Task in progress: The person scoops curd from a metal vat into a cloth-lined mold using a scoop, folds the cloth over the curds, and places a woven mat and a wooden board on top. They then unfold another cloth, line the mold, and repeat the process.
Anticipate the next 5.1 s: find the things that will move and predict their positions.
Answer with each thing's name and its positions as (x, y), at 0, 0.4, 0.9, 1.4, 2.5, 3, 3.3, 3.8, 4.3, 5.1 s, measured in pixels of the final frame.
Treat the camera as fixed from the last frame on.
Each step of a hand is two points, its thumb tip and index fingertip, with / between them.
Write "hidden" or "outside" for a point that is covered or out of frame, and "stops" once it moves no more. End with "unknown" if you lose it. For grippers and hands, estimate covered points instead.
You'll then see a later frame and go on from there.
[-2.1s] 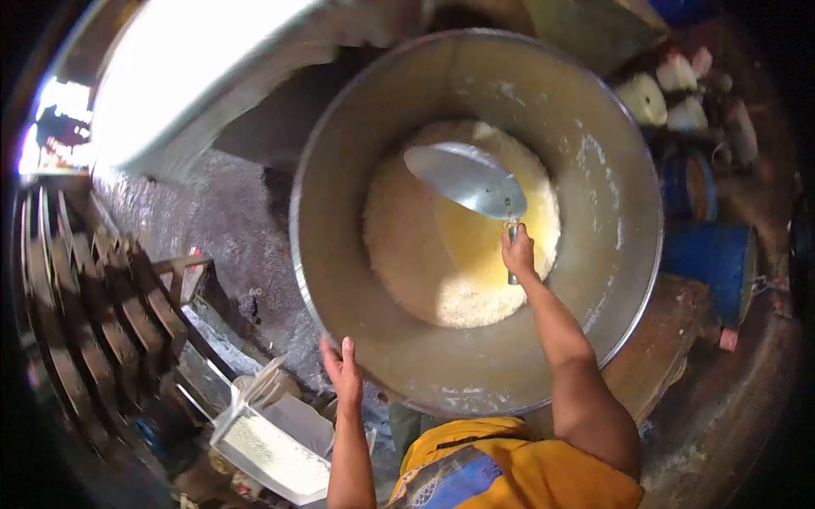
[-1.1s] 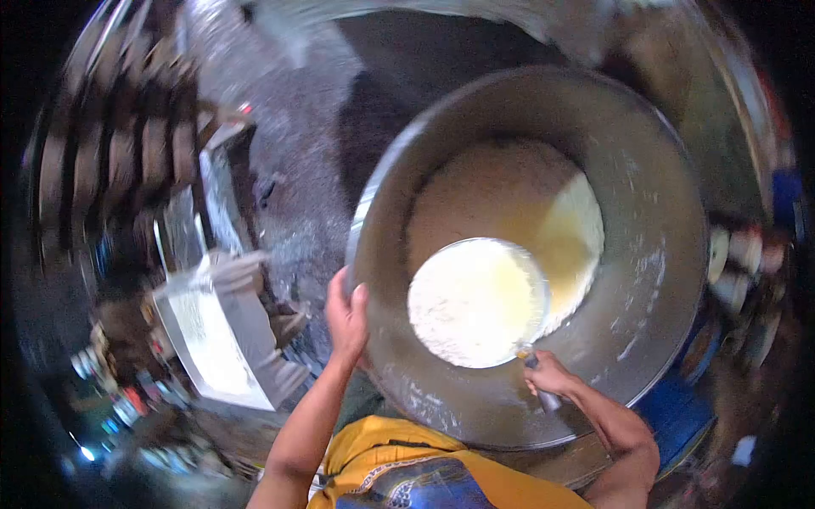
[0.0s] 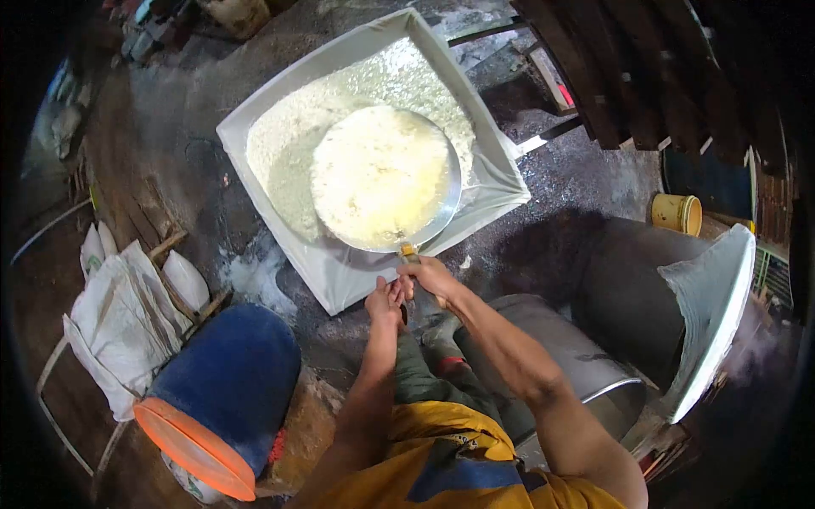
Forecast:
metal scoop with handle: (386, 182) (703, 272) (581, 406) (493, 412) (620, 382) (403, 217) (556, 154) (601, 403) (509, 416) (611, 423)
left hand: (380, 278)/(388, 276) (378, 277)/(383, 277) (592, 392)/(596, 372) (588, 401)/(595, 384) (513, 347)/(503, 327) (385, 287)/(393, 286) (385, 288)/(388, 290) (579, 349)/(572, 345) (595, 382)/(586, 372) (592, 382)/(589, 375)
right hand: (402, 268)/(402, 266) (651, 332)/(659, 331) (589, 392)/(585, 397) (498, 398)/(496, 402) (567, 439)/(567, 438) (420, 299)/(420, 306) (570, 255)/(586, 251) (585, 393)/(583, 396) (517, 398)/(517, 400) (581, 436)/(580, 438)

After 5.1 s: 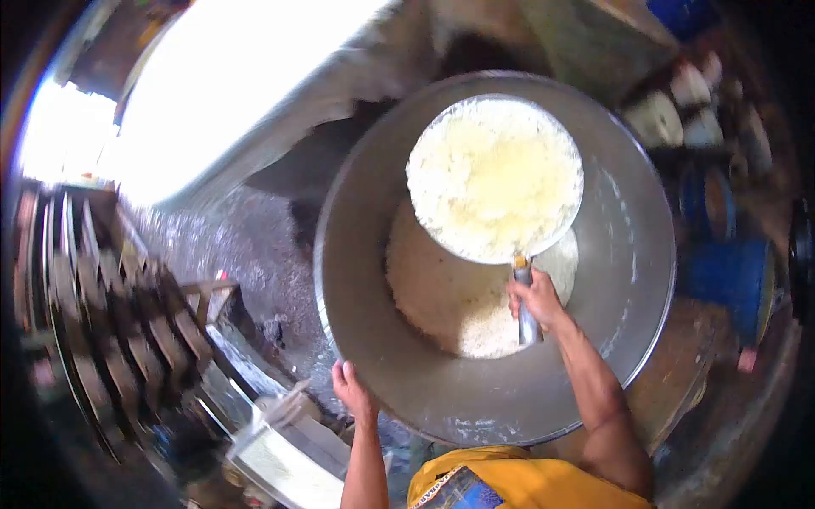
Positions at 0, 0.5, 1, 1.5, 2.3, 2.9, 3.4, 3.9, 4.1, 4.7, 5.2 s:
metal scoop with handle: (495, 182) (276, 462) (302, 496) (148, 436) (553, 292) (533, 195) (390, 243) (291, 495) (297, 496) (214, 481) (509, 263)
left hand: (349, 364)/(349, 357) (338, 472)/(341, 468) (354, 482)/(352, 474) (343, 478)/(348, 468) (370, 360)/(365, 360) (366, 361)/(366, 364) (356, 370)/(353, 365) (358, 473)/(359, 464) (359, 481)/(355, 478) (356, 485)/(359, 475) (348, 398)/(354, 389)
right hand: (510, 286)/(516, 284) (336, 501)/(336, 498) (326, 495)/(327, 495) (217, 468)/(215, 460) (514, 294)/(514, 293) (529, 252)/(531, 253) (489, 337)/(500, 340) outside (332, 507)/(334, 507) (231, 475)/(222, 473) (477, 338)/(481, 347)

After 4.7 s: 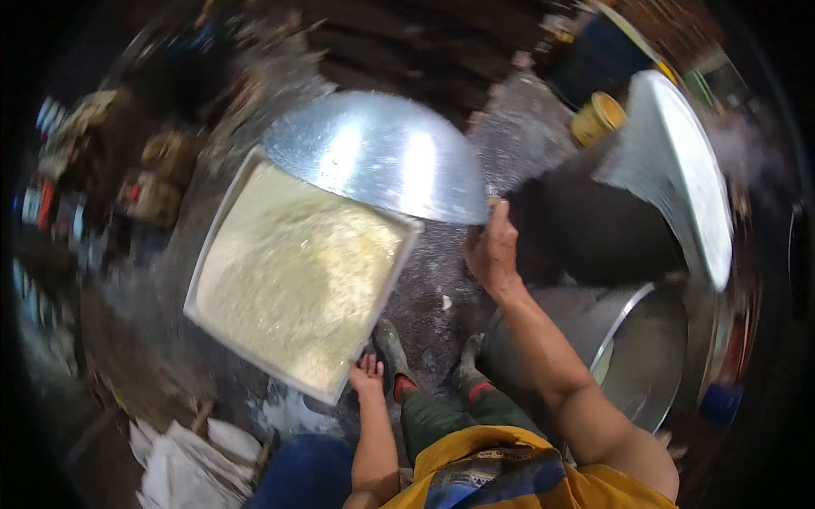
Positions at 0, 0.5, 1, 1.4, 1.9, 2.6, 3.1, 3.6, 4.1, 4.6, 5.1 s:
metal scoop with handle: (379, 159) (644, 364) (595, 393) (611, 343) (657, 339) (505, 309) (306, 292) (665, 198) (633, 378) (580, 322) (555, 359)
left hand: (347, 361)/(356, 356) (582, 325)/(570, 323) (616, 334)/(603, 327) (613, 332)/(600, 322) (621, 334)/(612, 323) (402, 346)/(404, 343) (362, 357)/(370, 355) (400, 339)/(402, 340) (629, 337)/(619, 327) stops
right hand: (477, 217)/(487, 205) (618, 373)/(618, 378) (581, 376)/(580, 377) (594, 357)/(593, 359) (647, 380)/(648, 384) (550, 392)/(552, 390) (358, 341)/(363, 347) (632, 278)/(634, 274) (609, 378)/(608, 379) (573, 355)/(570, 350) (551, 400)/(548, 400)

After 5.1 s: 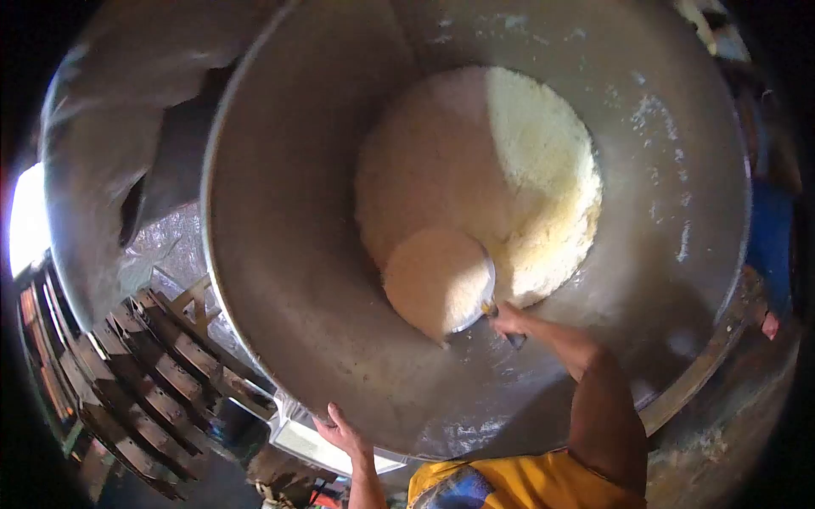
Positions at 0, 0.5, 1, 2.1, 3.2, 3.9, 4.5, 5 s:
metal scoop with handle: (439, 282) (478, 368) (302, 479) (225, 490) (465, 197) (313, 448) (333, 465) (274, 476)
left hand: (330, 406)/(323, 394) (321, 415)/(317, 398) (365, 460)/(369, 458) (400, 460)/(411, 456) (395, 434)/(386, 427) (407, 440)/(405, 435) (409, 454)/(412, 456) (421, 463)/(421, 463)
right hand: (492, 323)/(492, 322) (545, 455)/(549, 438) outside (267, 505)/(260, 503) (473, 266)/(478, 273) (428, 501)/(433, 498) (359, 473)/(360, 472) (289, 475)/(283, 473)

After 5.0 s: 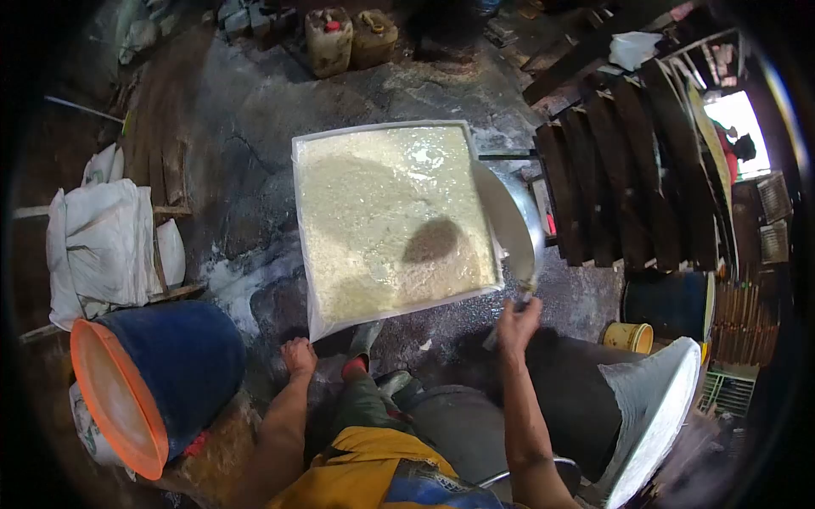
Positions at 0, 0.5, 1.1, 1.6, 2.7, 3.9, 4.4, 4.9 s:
metal scoop with handle: (512, 227) (560, 412) (557, 435) (544, 437) stops
white straining cloth: (395, 224) (395, 224) (395, 224) (395, 224) (396, 242) (388, 223) (383, 211) (383, 185)
left hand: (309, 347)/(307, 345) (340, 389)/(328, 380) (344, 418)/(333, 408) (369, 382)/(360, 374) (316, 335)/(327, 325) (278, 217)/(278, 227) (288, 149)/(294, 154) (262, 118)/(253, 116)
right hand: (513, 302)/(521, 300) (561, 473)/(567, 472) (559, 479)/(562, 477) (565, 467)/(573, 463) (535, 316)/(528, 311) (495, 182)/(496, 182) (458, 120)/(456, 128) (483, 95)/(485, 89)

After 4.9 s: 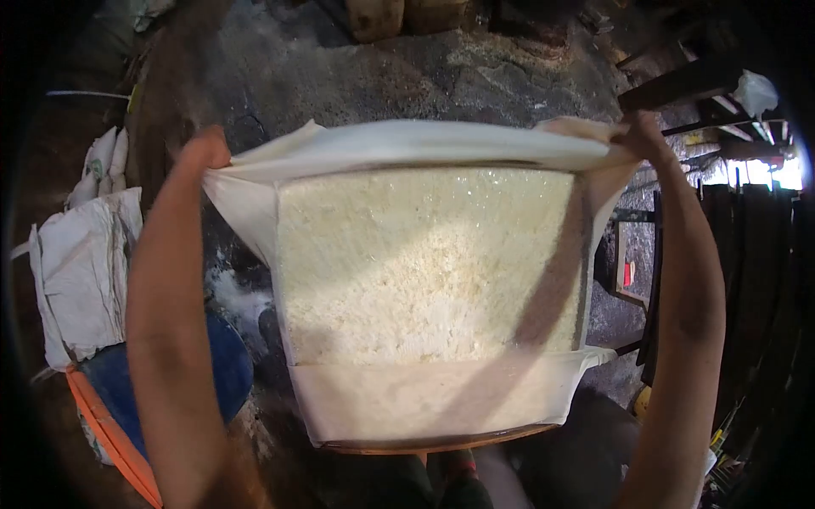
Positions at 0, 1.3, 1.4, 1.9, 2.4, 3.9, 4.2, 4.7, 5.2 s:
white straining cloth: (430, 274) (433, 291) (433, 284) (455, 307) (434, 304) (342, 252) stops
yellow woven mat: hidden hidden hidden hidden hidden (727, 342) (671, 349) (488, 302) (433, 289)
left hand: (228, 133)/(216, 129) (259, 150)/(260, 150) (226, 140)/(226, 138) (176, 368)/(159, 361) (287, 436)/(288, 431) unknown
right hand: (619, 128)/(623, 118) (616, 123)/(610, 127) (657, 114)/(649, 118) (719, 306)/(711, 301) (589, 405)/(590, 398) unknown

